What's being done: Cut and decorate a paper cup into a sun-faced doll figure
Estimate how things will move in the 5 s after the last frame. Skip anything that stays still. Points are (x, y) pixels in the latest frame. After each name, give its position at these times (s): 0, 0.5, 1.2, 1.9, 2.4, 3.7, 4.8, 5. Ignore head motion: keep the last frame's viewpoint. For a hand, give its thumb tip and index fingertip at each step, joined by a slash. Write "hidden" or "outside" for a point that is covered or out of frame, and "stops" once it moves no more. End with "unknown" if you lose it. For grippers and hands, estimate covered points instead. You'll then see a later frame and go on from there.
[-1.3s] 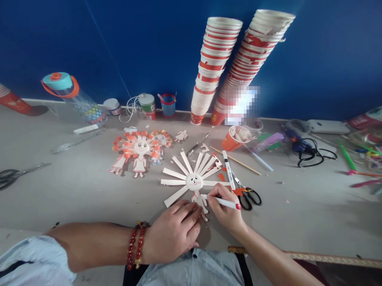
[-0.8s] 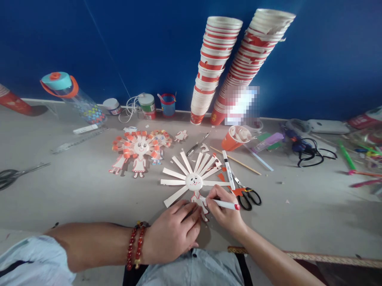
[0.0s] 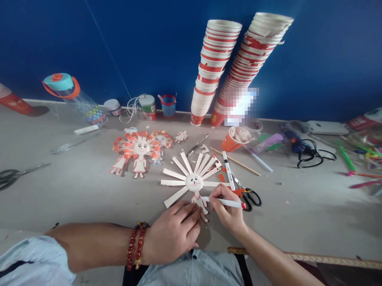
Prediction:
white marker with red end: (226, 203) (224, 198) (225, 198) (224, 199) (225, 198) (217, 204) stops
red marker cap: hidden hidden hidden (182, 233) (176, 218) (183, 235) stops
left hand: (199, 246)/(202, 220) (200, 244)/(202, 222) (197, 251)/(196, 238) (198, 233)/(182, 225) (185, 212)/(184, 211) (193, 228)/(193, 222) stops
right hand: (212, 197)/(215, 204) (211, 191)/(213, 196) (213, 191)/(214, 196) (211, 192)/(212, 195) (212, 192)/(213, 193) (206, 200)/(208, 205) stops

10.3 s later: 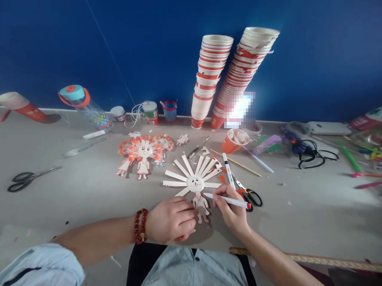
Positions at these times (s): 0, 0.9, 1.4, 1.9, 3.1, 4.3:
white marker with red end: (229, 201) (232, 208) (226, 220) (223, 221) (228, 219) (227, 219)
red marker cap: (181, 238) (176, 229) hidden hidden hidden hidden
left hand: (193, 229)/(193, 225) (186, 221)/(189, 218) (190, 221)/(192, 219) (190, 221)/(194, 219) (192, 221)/(197, 219) (193, 222)/(198, 219)
right hand: (216, 194)/(217, 200) (218, 202)/(218, 205) (213, 217)/(215, 223) (213, 218)/(213, 223) (216, 217)/(217, 221) (216, 217)/(217, 221)

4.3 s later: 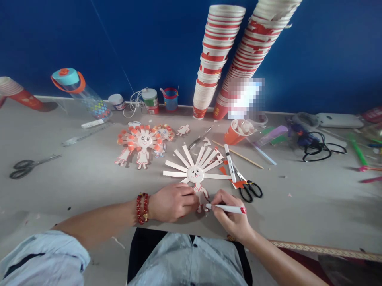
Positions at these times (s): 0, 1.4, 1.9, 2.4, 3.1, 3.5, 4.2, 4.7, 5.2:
white marker with red end: (226, 208) (224, 207) (224, 208) (220, 207) (218, 207) (217, 207) (219, 206) stops
left hand: (193, 210)/(197, 208) (187, 207)/(192, 207) (188, 207)/(198, 205) (187, 205)/(197, 202) stops

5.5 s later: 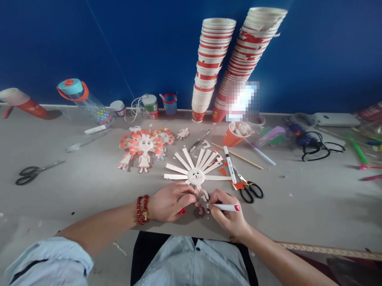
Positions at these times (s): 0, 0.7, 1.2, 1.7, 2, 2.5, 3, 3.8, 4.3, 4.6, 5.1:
white marker with red end: (222, 207) (225, 207) (226, 206) (227, 207) (227, 206) (228, 206) (230, 205) (234, 206) (242, 207) (251, 206) (254, 210)
red marker cap: (182, 211) (182, 211) (182, 211) (182, 212) (182, 211) (183, 211) (182, 211) (182, 212) (174, 206) (174, 208) (194, 203)
left hand: (187, 207)/(197, 204) (186, 207)/(198, 203) (185, 207)/(198, 204) (186, 207)/(198, 203) (185, 207)/(198, 203) (185, 207)/(197, 203) (184, 208)/(197, 203) (184, 207)/(198, 203) (182, 199)/(192, 201) (187, 213)/(178, 207) (201, 205)/(197, 203)
right hand: (213, 205)/(214, 211) (214, 206)/(216, 211) (215, 205)/(218, 210) (216, 206)/(219, 211) (216, 204)/(220, 210) (217, 203)/(222, 210) (220, 203)/(224, 210) (223, 201)/(226, 209) (228, 199)/(229, 204) (236, 195)/(235, 200) (236, 200)/(235, 203)

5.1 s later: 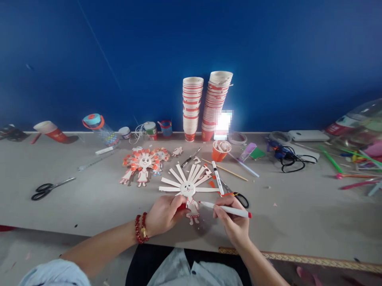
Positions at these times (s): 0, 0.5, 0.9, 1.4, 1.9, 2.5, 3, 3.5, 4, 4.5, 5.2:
white marker with red end: (227, 210) (225, 213) (224, 214) (219, 220) (213, 247) (210, 267) (235, 226) (250, 199) (252, 185) stops
red marker cap: (181, 207) (189, 206) (186, 203) (192, 216) hidden hidden hidden (230, 184) (236, 175) stops
black-handled scissors: (235, 195) (235, 195) (235, 195) (235, 195) (235, 195) (235, 195) (235, 195) (235, 195) (235, 195) (234, 198) (250, 202)
left hand: (188, 210)/(186, 210) (195, 209)/(194, 207) (193, 207)/(191, 205) (201, 224)/(198, 219) (198, 263)/(189, 249) (202, 279)/(191, 278) unknown
right hand: (217, 205)/(217, 208) (220, 208)/(216, 211) (219, 209)/(215, 211) (212, 218)/(210, 220) (213, 266)/(197, 262) (197, 276)/(200, 274) outside (248, 202)/(242, 195) (230, 198)/(225, 194) (240, 200)/(237, 197) (258, 211)/(260, 212)

